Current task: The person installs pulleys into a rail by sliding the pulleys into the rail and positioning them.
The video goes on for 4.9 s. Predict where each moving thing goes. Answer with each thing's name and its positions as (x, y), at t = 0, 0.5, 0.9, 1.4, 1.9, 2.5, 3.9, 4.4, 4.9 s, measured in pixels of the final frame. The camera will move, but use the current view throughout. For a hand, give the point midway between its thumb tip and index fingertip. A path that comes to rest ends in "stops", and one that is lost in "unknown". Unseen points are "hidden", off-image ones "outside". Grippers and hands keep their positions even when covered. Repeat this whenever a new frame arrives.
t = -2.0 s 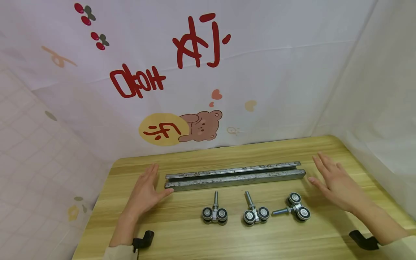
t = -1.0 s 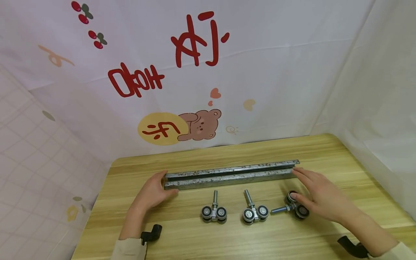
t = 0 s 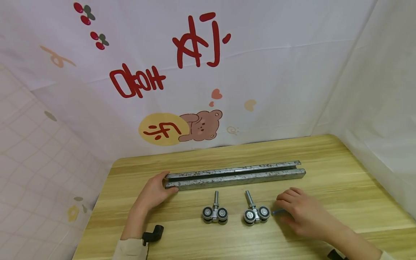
four-wheel metal pulley with bolt: (290, 209) (295, 203) (294, 203) (296, 202) (299, 201) (301, 202) (310, 204) (310, 203) (313, 201)
right hand: (280, 214) (275, 217) (278, 215) (277, 211) (283, 210) (292, 207) (320, 200) (318, 199) (323, 196)

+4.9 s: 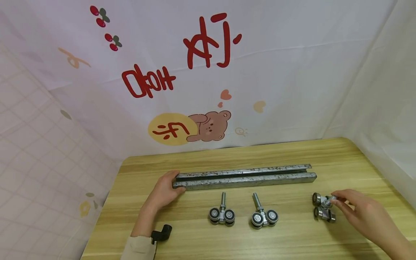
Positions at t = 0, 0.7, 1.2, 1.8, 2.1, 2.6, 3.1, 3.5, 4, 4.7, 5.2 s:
four-wheel metal pulley with bolt: (324, 206) (327, 198) (328, 190) (329, 180) (330, 177) (330, 172) (330, 171) (330, 171) (327, 172) (324, 172) (320, 172)
right hand: (335, 201) (336, 190) (338, 182) (339, 171) (341, 167) (341, 162) (340, 162) (340, 162) (338, 163) (334, 162) (329, 163)

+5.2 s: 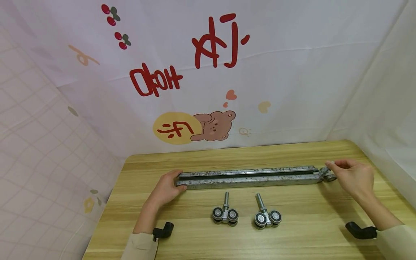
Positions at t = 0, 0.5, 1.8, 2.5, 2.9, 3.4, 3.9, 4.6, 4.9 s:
four-wheel metal pulley with bolt: (324, 173) (318, 173) (306, 173) (297, 173) (292, 174) (284, 173) (276, 174) (267, 174) (263, 174)
right hand: (333, 165) (327, 166) (311, 165) (303, 166) (297, 166) (289, 167) (282, 167) (272, 168) (268, 168)

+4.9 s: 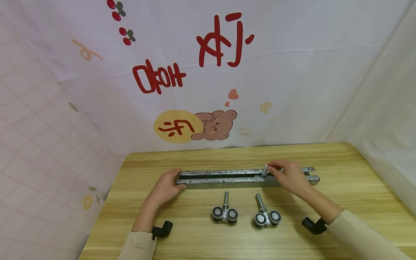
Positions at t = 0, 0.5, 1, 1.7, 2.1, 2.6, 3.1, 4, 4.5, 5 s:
four-wheel metal pulley with bolt: (263, 174) (258, 174) (254, 173) (251, 174) (248, 173) (246, 174) (246, 174) (239, 174) (233, 175) (228, 175)
right hand: (268, 168) (263, 168) (258, 168) (254, 169) (251, 170) (249, 169) (248, 168) (241, 169) (234, 169) (228, 169)

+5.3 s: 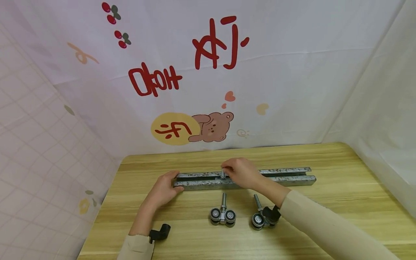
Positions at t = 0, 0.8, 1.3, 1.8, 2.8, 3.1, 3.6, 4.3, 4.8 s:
four-wheel metal pulley with bolt: (222, 176) (213, 177) (207, 177) (203, 177) stops
right hand: (222, 170) (211, 171) (206, 171) (200, 172) (214, 174) (224, 177) (239, 185) (251, 199) (252, 201)

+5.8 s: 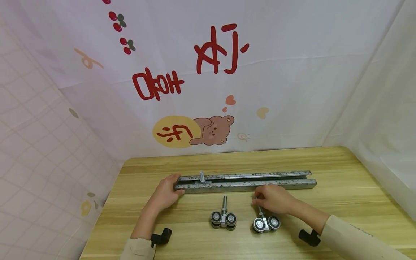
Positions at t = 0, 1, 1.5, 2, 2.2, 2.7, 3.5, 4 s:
four-wheel metal pulley with bolt: (265, 221) (268, 223) (269, 222) (270, 221) (271, 222) (272, 223) (273, 221) (278, 216)
right hand: (254, 204) (259, 203) (263, 201) (268, 205) (269, 208) (272, 217) (279, 216) (286, 212)

